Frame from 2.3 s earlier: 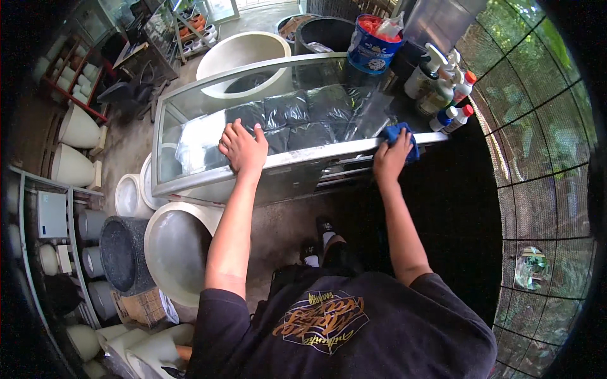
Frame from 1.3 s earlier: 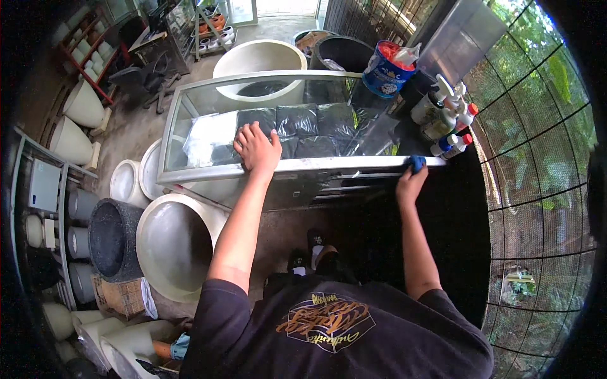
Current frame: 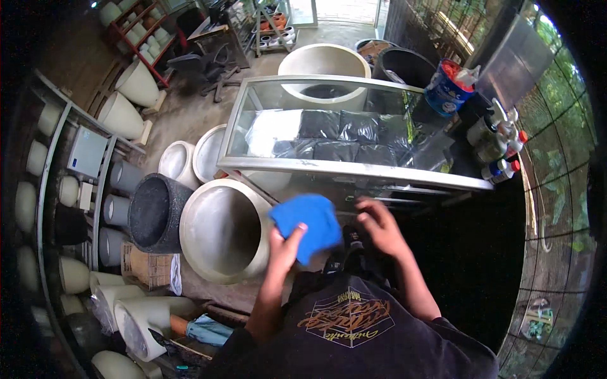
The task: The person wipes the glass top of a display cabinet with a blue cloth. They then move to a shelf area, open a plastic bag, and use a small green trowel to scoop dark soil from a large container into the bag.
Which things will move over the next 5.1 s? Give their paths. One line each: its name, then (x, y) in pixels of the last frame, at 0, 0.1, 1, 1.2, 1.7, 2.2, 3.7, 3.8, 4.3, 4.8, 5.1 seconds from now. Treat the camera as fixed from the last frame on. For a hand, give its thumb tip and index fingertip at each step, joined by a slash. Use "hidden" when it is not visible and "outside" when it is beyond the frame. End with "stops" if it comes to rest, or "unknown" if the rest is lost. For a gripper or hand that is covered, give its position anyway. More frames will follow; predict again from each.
blue cloth: (307, 226) (259, 193) (315, 80) (370, 80) (422, 126) (406, 191) (320, 167) (265, 151) (376, 170) (422, 195) (391, 234)
left hand: (302, 227)/(297, 215) (263, 199)/(251, 188) (326, 86)/(310, 72) (378, 92)/(368, 75) (426, 141)/(425, 122) (404, 181)/(396, 181) (302, 154)/(303, 151) (272, 147)/(266, 145) (381, 180)/(372, 161) (416, 184)/(412, 182) (370, 202)/(386, 206)
right hand: (364, 216)/(364, 208) (397, 188)/(403, 177) (409, 183)/(426, 169) (407, 182)/(426, 167) (407, 178)/(427, 164) (402, 188)/(427, 158) (399, 194)/(428, 163) (398, 193)/(427, 162) (397, 193)/(426, 162) (403, 192)/(423, 160) (427, 208)/(402, 201)

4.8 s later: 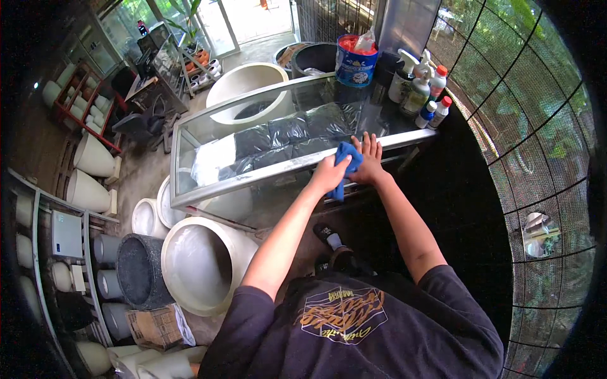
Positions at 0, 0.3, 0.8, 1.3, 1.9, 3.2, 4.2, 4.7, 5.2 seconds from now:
blue cloth: (346, 165) (323, 211) (341, 244) (345, 219) (385, 213) (413, 113) (395, 136) hidden hidden
left hand: (350, 160)/(347, 160) (307, 191)/(327, 190) (321, 225)/(325, 218) (334, 199)/(344, 198) (396, 246)/(391, 232) (396, 134)/(361, 115) (268, 312)/(260, 306) (281, 377)/(276, 370) outside/(222, 375)
right hand: (347, 173)/(355, 137) (366, 177)/(342, 180) (366, 217)/(352, 214) (411, 202)/(425, 175) (388, 204)/(375, 207) (420, 158)/(410, 157) (285, 249)/(281, 254) (249, 353)/(252, 353) (194, 350)/(199, 351)

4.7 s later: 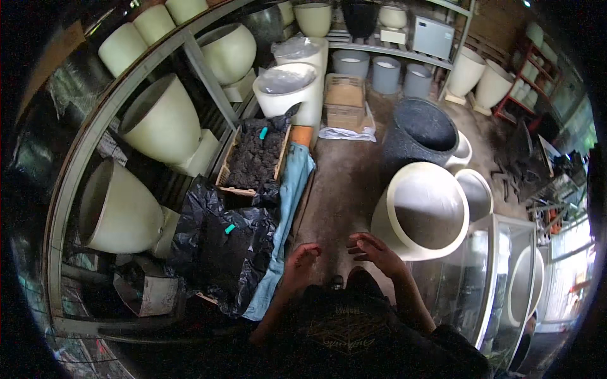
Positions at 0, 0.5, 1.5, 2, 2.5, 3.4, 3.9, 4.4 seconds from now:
small clear plastic bag: hidden hidden hidden hidden (285, 85) (289, 71) stops
left hand: (313, 252)/(319, 247) (317, 180)/(323, 180) (330, 93)/(330, 94) (298, 75)/(298, 75) (302, 83)/(302, 87) (290, 74)/(293, 80) (294, 67)/(296, 70) (292, 65)/(291, 70)
right hand: (361, 241)/(354, 238) (365, 168)/(358, 169) (349, 90)/(344, 95) (318, 64)/(316, 70) (279, 79)/(278, 80) (295, 68)/(294, 67) (301, 70)/(298, 70) (297, 64)/(292, 66)

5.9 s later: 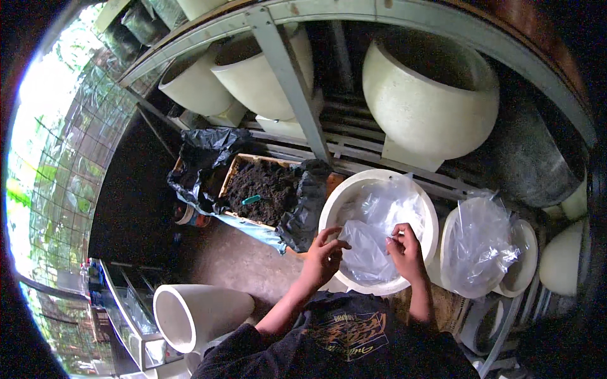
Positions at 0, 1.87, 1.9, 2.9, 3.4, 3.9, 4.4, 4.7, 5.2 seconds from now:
small clear plastic bag: (366, 252) (195, 267) (194, 263) (160, 216) (157, 210) (149, 188) (149, 177) (150, 174) (151, 173)
small green-handled trowel: hidden (200, 171) (200, 171) (200, 171) (200, 171) (218, 173) (217, 173) (217, 173) (207, 173)
left hand: (338, 248)/(342, 235) (190, 276)/(181, 262) (188, 273)/(182, 260) (155, 224)/(157, 213) (151, 213)/(154, 203) (142, 193)/(144, 183) (143, 182)/(144, 172) (144, 178)/(146, 169) (145, 176)/(147, 166)
right hand: (388, 240)/(393, 234) (203, 257)/(197, 253) (201, 253)/(195, 250) (164, 209)/(166, 204) (171, 197)/(175, 192) (221, 182)/(226, 177) (217, 181)/(224, 180) (217, 179)/(225, 176) (209, 179)/(213, 181)

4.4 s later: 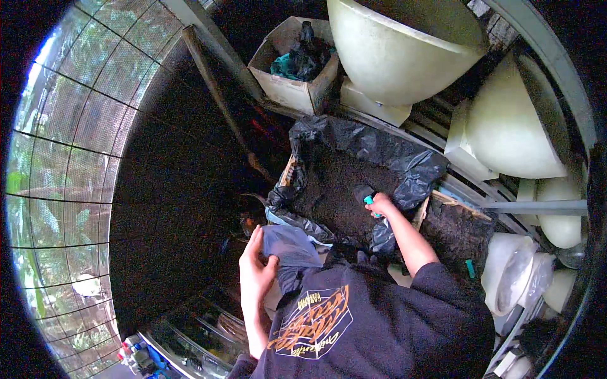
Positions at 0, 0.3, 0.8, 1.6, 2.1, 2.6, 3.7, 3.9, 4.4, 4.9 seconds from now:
small clear plastic bag: (289, 246) (294, 239) (299, 238) (288, 246) (294, 241) (317, 225) (301, 237) (305, 235) (331, 203) (309, 213)
small green-handled trowel: (367, 197) (367, 197) (360, 201) (334, 203) (331, 203) (365, 190) (345, 195) (351, 196) (382, 189) (366, 189)
left hand: (273, 258)/(261, 228) (276, 251)/(266, 222) (279, 248)/(270, 216) (270, 259)/(254, 231) (275, 256)/(260, 223) (304, 229)/(294, 199) (286, 248)/(270, 209) (290, 246)/(276, 207) (318, 216)/(309, 180) (295, 238)/(285, 200)
right hand: (365, 207)/(372, 205) (365, 205)/(371, 198) (361, 210)/(364, 211) (339, 203)/(344, 211) (334, 204)/(337, 210) (378, 197)/(377, 200) (347, 195)/(353, 204) (356, 198)/(360, 205) (399, 201)/(400, 191) (372, 194)/(376, 196)

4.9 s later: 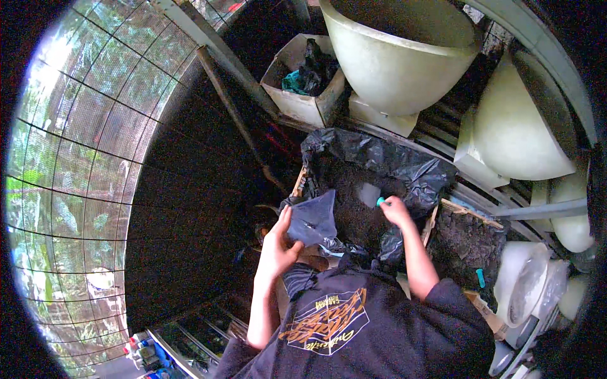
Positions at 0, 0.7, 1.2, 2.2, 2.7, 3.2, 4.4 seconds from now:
small clear plastic bag: (313, 219) (306, 231) (328, 214) (308, 224) (328, 203) (307, 221) (318, 207)
small green-handled trowel: (374, 198) (355, 199) (372, 185) (355, 201) (372, 182) (348, 201) (371, 185)
left hand: (299, 242)/(290, 206) (295, 253)/(279, 216) (314, 226)/(300, 189) (300, 249)/(283, 213) (318, 221)/(302, 185) (302, 245)/(281, 210) (315, 230)/(297, 195)
right hand: (380, 203)/(384, 205) (365, 204)/(366, 207) (390, 199)/(390, 188) (362, 206)/(363, 210) (389, 193)/(389, 184) (352, 203)/(356, 210) (382, 197)/(385, 199)

